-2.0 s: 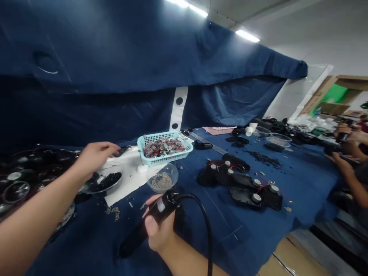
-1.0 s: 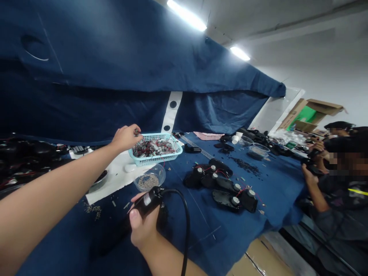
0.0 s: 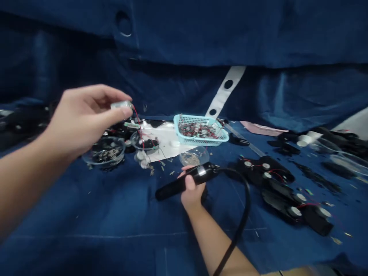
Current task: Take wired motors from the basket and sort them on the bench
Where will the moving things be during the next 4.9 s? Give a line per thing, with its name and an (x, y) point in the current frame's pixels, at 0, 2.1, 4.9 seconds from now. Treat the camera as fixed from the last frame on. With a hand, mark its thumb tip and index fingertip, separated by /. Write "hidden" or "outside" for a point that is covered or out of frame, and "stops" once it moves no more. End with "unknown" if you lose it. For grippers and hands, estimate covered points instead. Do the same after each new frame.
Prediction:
black electric screwdriver: (187, 181) (166, 192) (133, 233)
small silver wired motor: (121, 107) (99, 199) hidden
small silver wired motor: (141, 156) (82, 197) (82, 197)
small silver wired motor: (145, 163) (106, 218) (106, 218)
left hand: (134, 111)/(132, 102) (100, 192)/(103, 183) unknown
right hand: (186, 175)/(182, 170) (170, 186)/(168, 176) (132, 240)/(124, 222)

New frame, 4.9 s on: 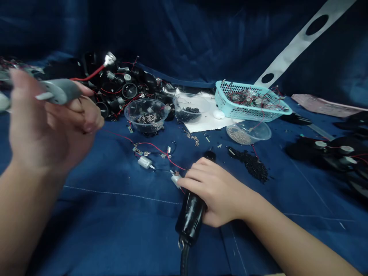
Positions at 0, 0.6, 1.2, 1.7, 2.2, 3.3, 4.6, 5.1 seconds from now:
black electric screwdriver: (194, 201) (195, 202) (195, 202) (201, 206) (208, 196) (214, 200) stops
small silver wired motor: hidden (88, 101) (109, 113) (110, 110) (114, 113) (174, 181) (202, 169) (201, 170)
right hand: (192, 207)/(179, 188) (192, 207)/(178, 187) (194, 207)/(175, 184) (195, 204)/(179, 180) (214, 226)/(201, 190) (177, 195)/(174, 180) (194, 183)/(202, 163) (195, 185)/(202, 164)

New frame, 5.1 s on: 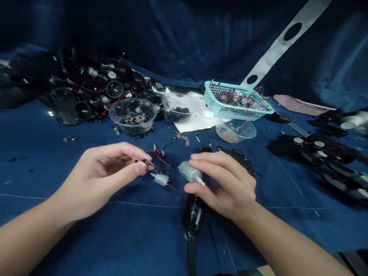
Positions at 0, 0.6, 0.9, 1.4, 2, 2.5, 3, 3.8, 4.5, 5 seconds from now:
small silver wired motor: (190, 172) (214, 160) (207, 163) (201, 172) (203, 171) (202, 173) (199, 173) (208, 167) (215, 162) (257, 157)
small silver wired motor: (120, 159) (120, 159) (136, 168) (140, 176) (138, 181) (137, 180) (137, 181) stops
left hand: (146, 166)/(148, 162) (130, 150)/(135, 146) (143, 164)/(147, 163) (141, 154)/(141, 157) (143, 162)/(145, 161) (142, 158)/(144, 160) (138, 152)/(142, 152) (130, 154)/(131, 152) (115, 132)/(116, 134) (119, 137)/(116, 138)
right hand: (183, 188)/(190, 166) (219, 158)/(212, 152) (197, 172)/(198, 156) (179, 175)/(182, 164) (185, 169)/(181, 166) (183, 171)/(180, 168) (182, 172)/(179, 169) (192, 161)/(185, 160) (199, 155)/(192, 155) (247, 137)/(245, 134)

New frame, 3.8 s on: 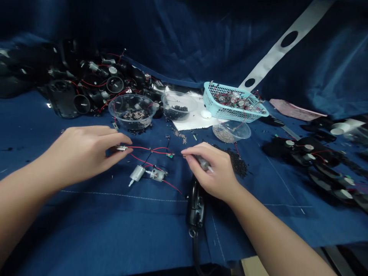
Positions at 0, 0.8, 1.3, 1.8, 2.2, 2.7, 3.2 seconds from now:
small silver wired motor: (202, 163) (209, 158) (248, 154) (251, 142) hidden hidden hidden
small silver wired motor: (137, 174) (137, 175) (137, 175) (137, 175) (137, 175) (137, 175) (152, 180)
small silver wired motor: (158, 175) (158, 175) (158, 175) (158, 175) (153, 169) (154, 165) (143, 152)
left hand: (128, 148)/(129, 146) (115, 124)/(115, 128) (118, 130)/(115, 132) (134, 149)/(133, 150) (149, 166)/(154, 166) (145, 154)/(147, 149) (136, 146)/(138, 133)
right hand: (188, 157)/(182, 156) (194, 152)/(189, 151) (240, 135)/(239, 132) (235, 135)/(230, 131) (183, 158)/(179, 147) (172, 172)/(172, 173) (180, 173)/(180, 175)

